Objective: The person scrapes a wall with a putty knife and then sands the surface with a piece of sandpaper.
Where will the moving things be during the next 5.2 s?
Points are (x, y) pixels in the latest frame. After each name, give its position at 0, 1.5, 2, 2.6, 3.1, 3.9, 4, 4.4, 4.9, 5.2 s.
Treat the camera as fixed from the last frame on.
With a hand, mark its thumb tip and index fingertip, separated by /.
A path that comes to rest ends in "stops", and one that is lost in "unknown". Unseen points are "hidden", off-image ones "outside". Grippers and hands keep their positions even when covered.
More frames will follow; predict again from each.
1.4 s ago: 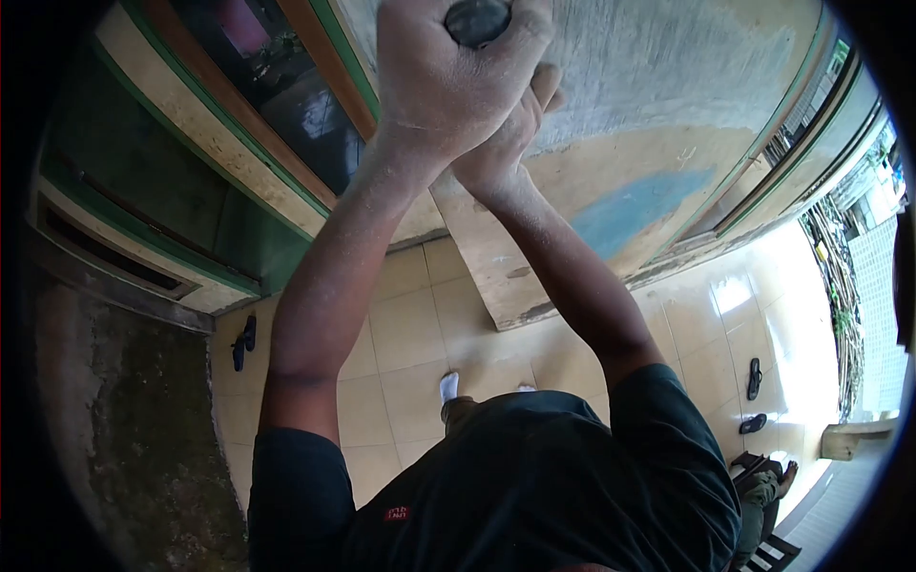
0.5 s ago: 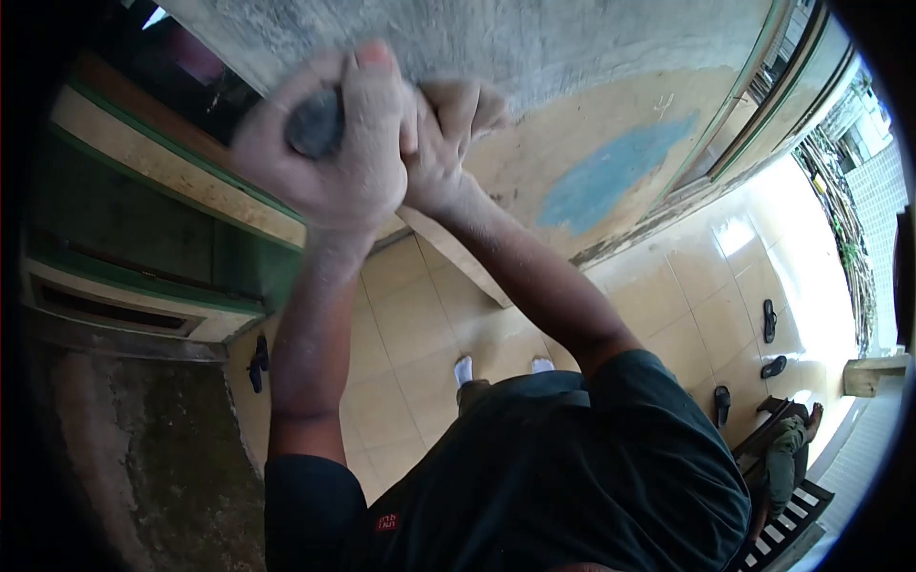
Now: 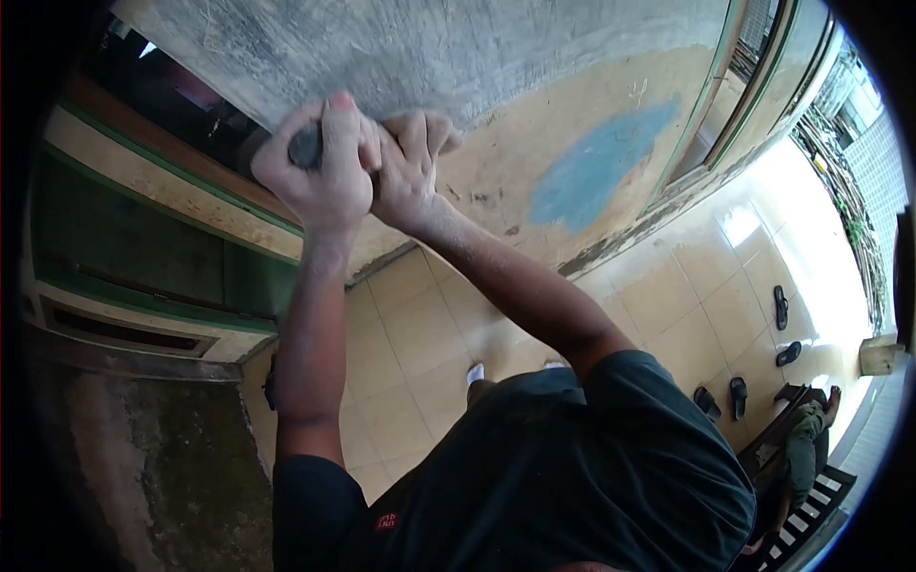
putty knife with black and red handle: (308, 147) (507, 333) (562, 292) (699, 193) (729, 207) (644, 229) (636, 221) (562, 249) (552, 231) (557, 256)
folded piece of sandpaper: (449, 139) hidden hidden (665, 209) (650, 243) (594, 272) (575, 276) (508, 284) (541, 319) (515, 319)
left hand: (343, 88)/(347, 137) (497, 293)/(507, 314) (535, 271)/(551, 264) (653, 189)/(669, 205) (606, 222)/(633, 245) (593, 283)/(577, 278) (563, 283)/(555, 278) (498, 293)/(500, 280) (523, 305)/(524, 288) (489, 318)/(501, 292)
right hand: (341, 162)/(355, 124) (508, 322)/(494, 333) (572, 271)/(553, 267) (672, 229)/(655, 192) (697, 237)/(683, 227) (603, 249)/(620, 240) (591, 247)/(607, 237) (540, 283)/(557, 273) (525, 270)/(524, 270) (523, 280)/(524, 280)

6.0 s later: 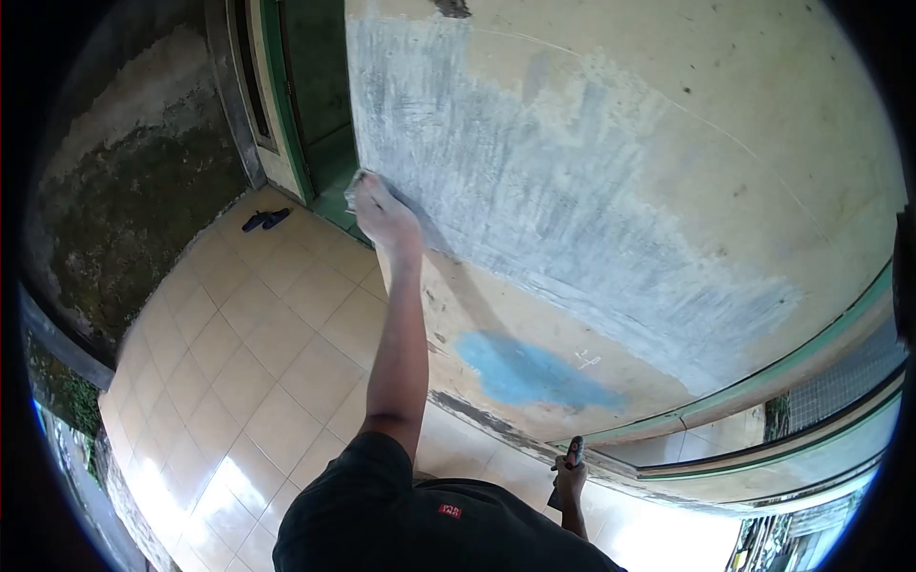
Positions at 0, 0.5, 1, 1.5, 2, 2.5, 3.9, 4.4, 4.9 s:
putty knife with black and red handle: (570, 463) (598, 493) (608, 506) (589, 481) (585, 475) (595, 473) hidden hidden (634, 491)
folded piece of sandpaper: (353, 193) (451, 246) (440, 233) (350, 72) (376, 201) (359, 91) (375, 218) (535, 228) (550, 212)
left hand: (411, 189)/(417, 197) (476, 249)/(467, 236) (425, 210)/(423, 207) (401, 96)/(392, 84) (405, 198)/(400, 187) (396, 97)/(394, 95) (409, 207)/(412, 205) (500, 159)/(491, 154) (576, 222)/(569, 211)
right hand: (558, 459)/(556, 464) (587, 494)/(586, 498) (595, 509)/(595, 513) (577, 487)/(575, 491) (571, 479)/(571, 483) (583, 479)/(584, 482) unknown

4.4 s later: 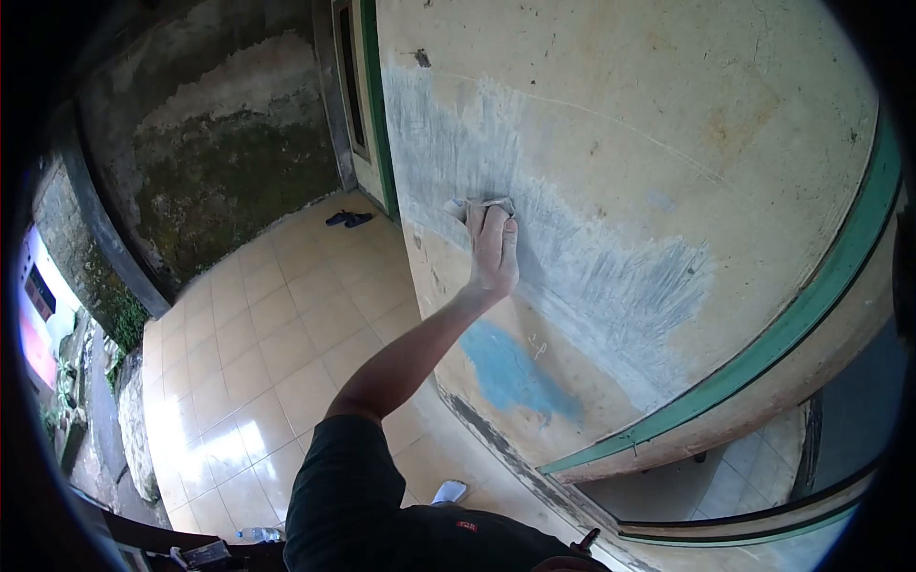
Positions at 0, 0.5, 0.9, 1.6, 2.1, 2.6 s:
putty knife with black and red handle: hidden (599, 538) (594, 557) (574, 537) (443, 488) (397, 462)
folded piece of sandpaper: (484, 210) (478, 191) (542, 271) (532, 434) (381, 461) (354, 452)
left hand: (455, 157)/(454, 155) (498, 199)/(500, 194) (602, 315)/(597, 310) (533, 443)/(538, 437) (380, 442)/(373, 452) (357, 423)/(358, 438)

